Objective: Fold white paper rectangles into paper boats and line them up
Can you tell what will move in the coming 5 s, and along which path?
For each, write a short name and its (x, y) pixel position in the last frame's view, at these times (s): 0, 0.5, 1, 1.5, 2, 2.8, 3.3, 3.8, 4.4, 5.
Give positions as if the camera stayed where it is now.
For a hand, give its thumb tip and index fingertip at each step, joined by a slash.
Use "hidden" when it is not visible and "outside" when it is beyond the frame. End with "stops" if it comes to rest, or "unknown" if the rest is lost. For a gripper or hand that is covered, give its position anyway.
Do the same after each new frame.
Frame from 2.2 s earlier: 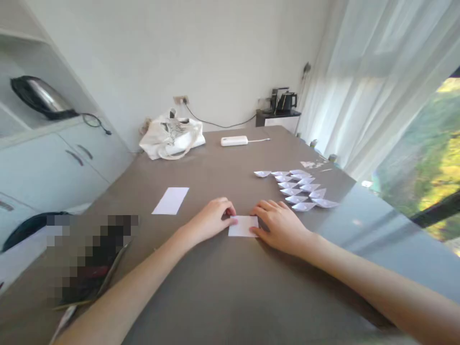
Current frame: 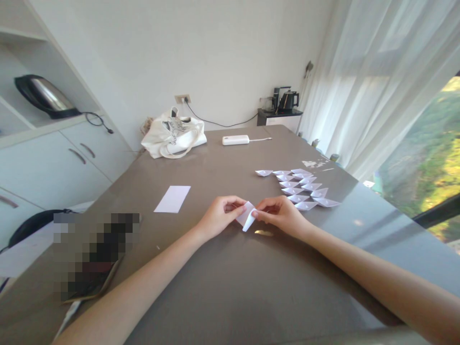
folded white paper: (247, 217) (253, 216) (255, 217) (255, 220) (252, 214) (249, 211) (247, 212) (252, 224) (237, 207) (248, 218)
left hand: (250, 207)/(250, 207) (257, 218)/(254, 209) (258, 218)/(256, 211) (259, 216)/(256, 215) (256, 211)/(251, 212) (253, 209)/(245, 209) (251, 208)/(247, 206) (255, 213)/(249, 217) (236, 193)/(234, 199) (247, 203)/(247, 209)
right hand: (253, 216)/(253, 218) (255, 209)/(261, 209) (255, 207)/(259, 212) (253, 211)/(258, 213) (257, 204)/(263, 214) (251, 215)/(259, 228) (253, 223)/(257, 232) (257, 217)/(255, 220) (258, 207)/(258, 213) (251, 214)/(253, 220)

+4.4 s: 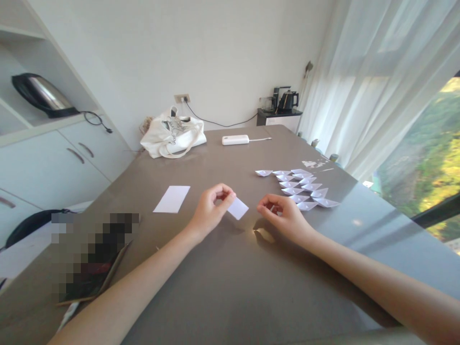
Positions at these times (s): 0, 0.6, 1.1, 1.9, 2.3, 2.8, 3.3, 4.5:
folded white paper: (237, 207) (247, 218) (245, 223) (253, 217) (252, 214) (249, 223) (248, 227) (248, 228)
left hand: (236, 193)/(234, 199) (247, 203)/(247, 209) (251, 208)/(248, 214) (257, 219)/(255, 204) (251, 213)/(254, 202) (248, 213)/(249, 211) (244, 220)/(238, 217) (246, 226)/(250, 227)
right hand: (258, 208)/(258, 213) (251, 214)/(253, 220) (250, 220)/(252, 212) (252, 210)/(254, 212) (259, 210)/(255, 201) (258, 219)/(252, 219) (258, 221)/(249, 223) (258, 221)/(249, 221)

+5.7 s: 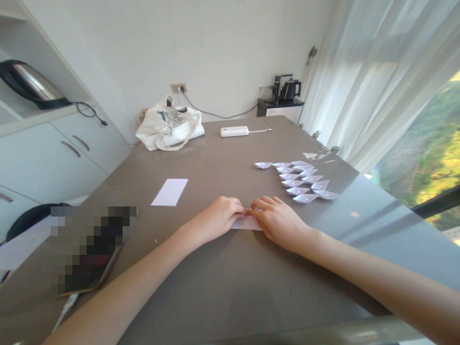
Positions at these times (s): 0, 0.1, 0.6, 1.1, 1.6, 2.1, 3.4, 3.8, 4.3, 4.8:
left hand: (242, 213)/(247, 220) (240, 212)/(245, 220) (241, 215)/(241, 214) (238, 223)/(247, 219) (246, 218)/(252, 223) stops
right hand: (258, 217)/(248, 217) (259, 217)/(246, 216) (258, 218)/(248, 216) (257, 214)/(254, 208) (259, 209)/(260, 199) (259, 210)/(256, 199) (258, 217)/(256, 224) (260, 218)/(257, 223) (259, 218)/(256, 224) (269, 215)/(261, 219)

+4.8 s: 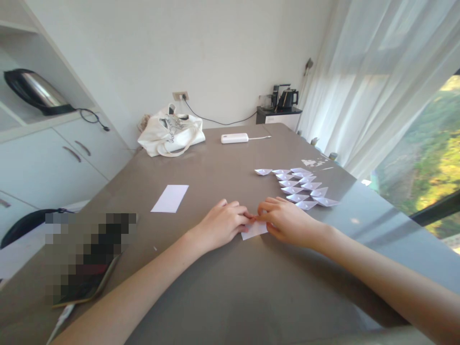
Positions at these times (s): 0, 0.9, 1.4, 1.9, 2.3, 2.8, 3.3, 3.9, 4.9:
left hand: (247, 228)/(251, 226) (247, 227)/(255, 226) (253, 239)/(258, 225) (252, 228)/(258, 229) (253, 227)/(255, 228) (251, 224)/(252, 219) (247, 226)/(249, 229) (232, 228)/(240, 233) (249, 225)/(245, 219)
right hand: (269, 223)/(261, 226) (271, 233)/(265, 226) (268, 235)/(264, 234) (268, 232)/(264, 232) (258, 223)/(260, 226) (258, 221)/(259, 218) (261, 222)/(251, 229) (282, 220)/(268, 229) (263, 223)/(257, 219)

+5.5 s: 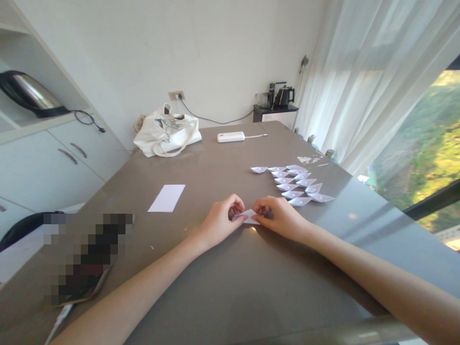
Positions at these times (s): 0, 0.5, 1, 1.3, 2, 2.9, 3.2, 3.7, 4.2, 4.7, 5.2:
left hand: (246, 216)/(243, 212) (247, 220)/(247, 222) (244, 214)/(242, 219) (243, 215)/(242, 216) (245, 214)/(251, 222) (229, 212)/(239, 218) (244, 218)/(244, 217) (248, 213)/(249, 215) (253, 209)/(254, 212) (254, 213)/(252, 212) (253, 214)/(249, 212)
right hand: (256, 216)/(255, 217) (256, 219)/(252, 223) (256, 214)/(258, 218) (256, 214)/(257, 216) (258, 213)/(252, 220) (270, 213)/(264, 218) (257, 219)/(252, 215) (255, 207)/(252, 210) (253, 207)/(254, 208) stops

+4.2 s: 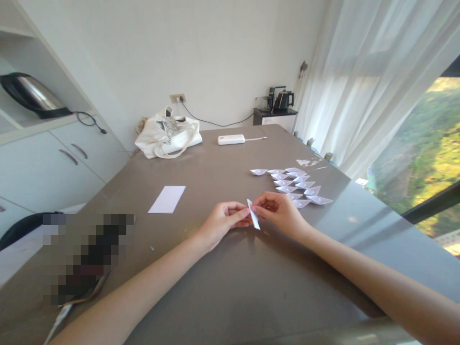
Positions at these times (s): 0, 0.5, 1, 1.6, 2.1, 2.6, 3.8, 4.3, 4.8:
left hand: (252, 210)/(253, 214) (254, 215)/(251, 213) (253, 215)/(249, 214) (250, 214)/(251, 206) (250, 212)/(252, 207) (246, 207)/(247, 204) (248, 214)/(253, 208) (250, 215)/(247, 219) (247, 219)/(248, 221)
right hand: (253, 208)/(253, 210) (250, 212)/(253, 209) (251, 211)/(251, 208) (256, 207)/(261, 199) (251, 215)/(253, 213) (249, 221)/(243, 212) (250, 208)/(251, 213) (250, 214)/(256, 217) (251, 216)/(251, 215)

